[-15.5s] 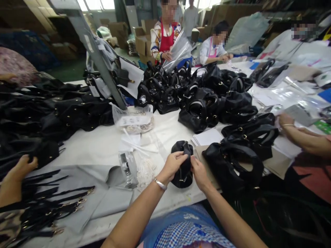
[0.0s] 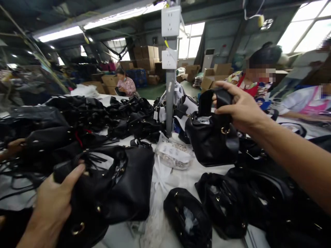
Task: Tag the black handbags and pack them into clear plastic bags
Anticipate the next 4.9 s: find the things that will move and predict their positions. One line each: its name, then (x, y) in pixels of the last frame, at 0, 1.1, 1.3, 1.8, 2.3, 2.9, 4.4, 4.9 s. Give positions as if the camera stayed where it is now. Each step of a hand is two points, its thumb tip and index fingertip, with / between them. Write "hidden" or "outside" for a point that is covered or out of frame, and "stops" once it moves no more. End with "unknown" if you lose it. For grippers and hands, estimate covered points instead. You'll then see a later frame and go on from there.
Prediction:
black handbag: (111, 187) (94, 167) (114, 165) (114, 168) (113, 172) stops
black handbag: (212, 134) (151, 166) (151, 169) (175, 208) outside hidden outside outside
black handbag: (187, 218) (187, 218) (187, 218) (187, 218) (187, 231) (159, 183) (137, 171) (137, 171)
left hand: (84, 163)/(79, 162) (97, 135)/(97, 136) (109, 139)/(109, 141) unknown
right hand: (214, 106)/(215, 84) (149, 152)/(149, 136) (152, 156)/(158, 139) (191, 211)/(211, 179) unknown

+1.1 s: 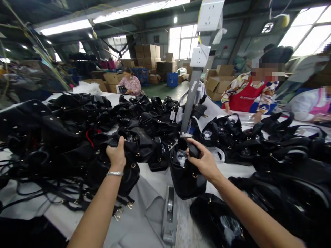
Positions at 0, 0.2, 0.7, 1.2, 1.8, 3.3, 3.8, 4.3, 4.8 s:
black handbag: (120, 172) (134, 169) (134, 172) (135, 176) stops
black handbag: (187, 172) (192, 176) (255, 228) outside hidden outside outside outside outside
black handbag: (217, 222) (217, 222) (217, 222) (235, 243) (203, 189) (165, 175) stops
left hand: (123, 138)/(121, 138) (130, 141)/(129, 142) unknown
right hand: (190, 157)/(188, 140) (201, 162)/(203, 143) (315, 240)/outside unknown

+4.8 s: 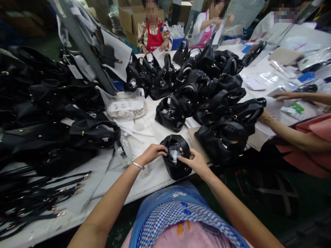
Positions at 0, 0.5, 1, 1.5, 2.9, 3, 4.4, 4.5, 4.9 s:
left hand: (167, 154)/(168, 153) (172, 146)/(173, 140) (175, 148)/(177, 146) (173, 141)/(175, 144) (143, 174)/(135, 166) (141, 174)/(138, 169) (139, 173)/(134, 167) stops
right hand: (180, 156)/(182, 152) (185, 155)/(181, 151) (185, 157)/(182, 151) (177, 156)/(179, 152) (149, 182)/(146, 173) (149, 181)/(146, 172) (145, 180)/(141, 167) (146, 180)/(141, 169) (147, 177)/(141, 167)

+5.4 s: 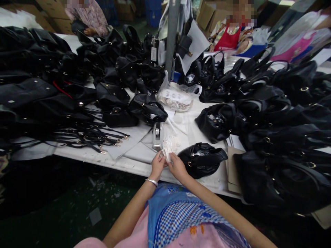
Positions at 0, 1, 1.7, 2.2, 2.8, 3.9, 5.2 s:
small white string tag: (167, 156) (186, 155) (206, 179) (196, 170) (192, 170) (197, 186) (190, 183)
left hand: (167, 156)/(163, 151) (186, 155)/(188, 155) (189, 166)/(190, 161) (189, 168)/(189, 164) (189, 167)/(190, 167) (188, 168)/(187, 169) (194, 174)/(197, 176)
right hand: (169, 162)/(168, 153) (189, 179)/(190, 159) (208, 178)/(204, 175) (201, 173)/(197, 170) (195, 171)/(191, 171) (199, 185)/(198, 176) (191, 191)/(189, 191)

